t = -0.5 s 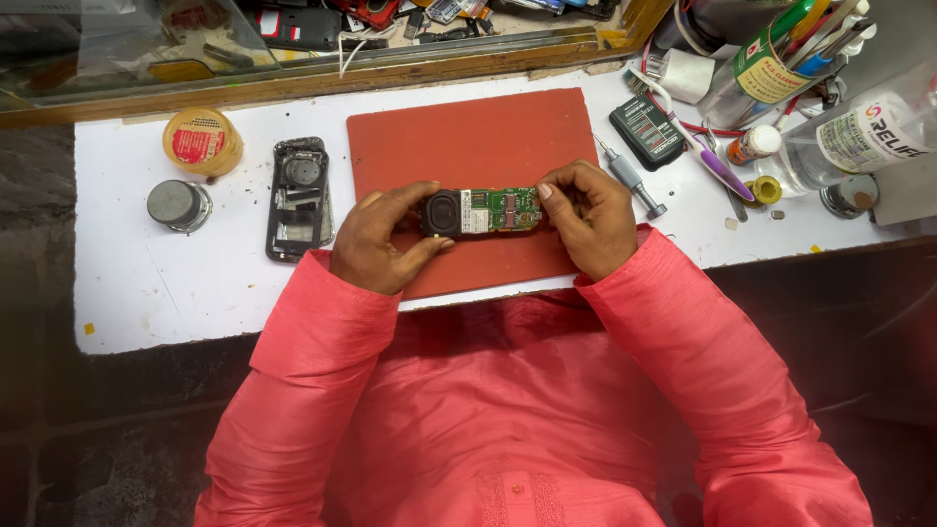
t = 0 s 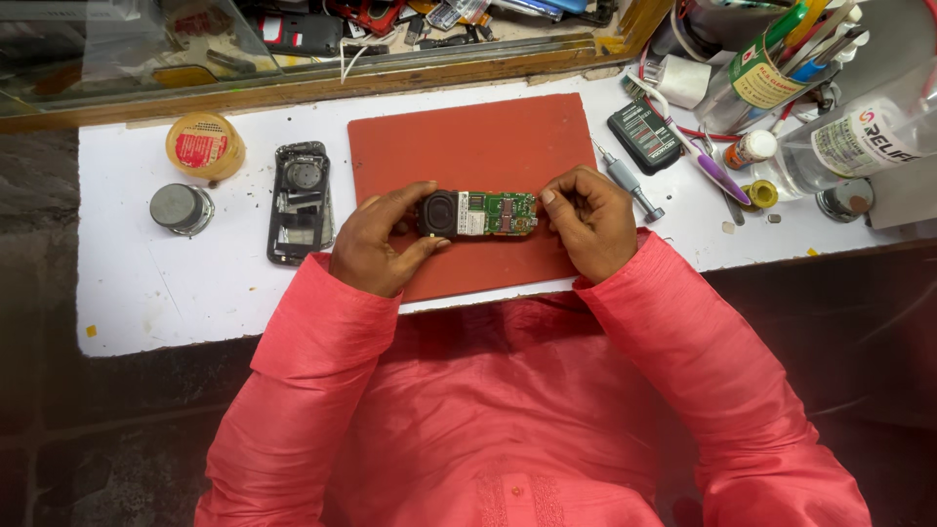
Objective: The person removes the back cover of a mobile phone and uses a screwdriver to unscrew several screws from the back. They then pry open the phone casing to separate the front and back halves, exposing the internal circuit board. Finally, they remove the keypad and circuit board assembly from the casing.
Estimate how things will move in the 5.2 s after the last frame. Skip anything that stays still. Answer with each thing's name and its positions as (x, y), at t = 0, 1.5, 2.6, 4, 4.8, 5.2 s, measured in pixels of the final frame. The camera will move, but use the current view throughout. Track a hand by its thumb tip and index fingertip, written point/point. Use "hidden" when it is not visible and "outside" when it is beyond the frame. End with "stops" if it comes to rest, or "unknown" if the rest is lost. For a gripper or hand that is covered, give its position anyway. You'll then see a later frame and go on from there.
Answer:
green phone circuit board with black speaker: (479, 214) (539, 215) (546, 218) (510, 226) (524, 219) (526, 221)
left hand: (445, 248)/(430, 185) (427, 189)/(436, 168) outside (467, 279)/(457, 255) (478, 266)/(474, 253) (477, 265)/(472, 256)
right hand: (549, 192)/(545, 199) (540, 202)/(552, 155) (548, 208)/(561, 153) (515, 204)/(558, 190) (527, 198)/(565, 179) (530, 202)/(565, 182)

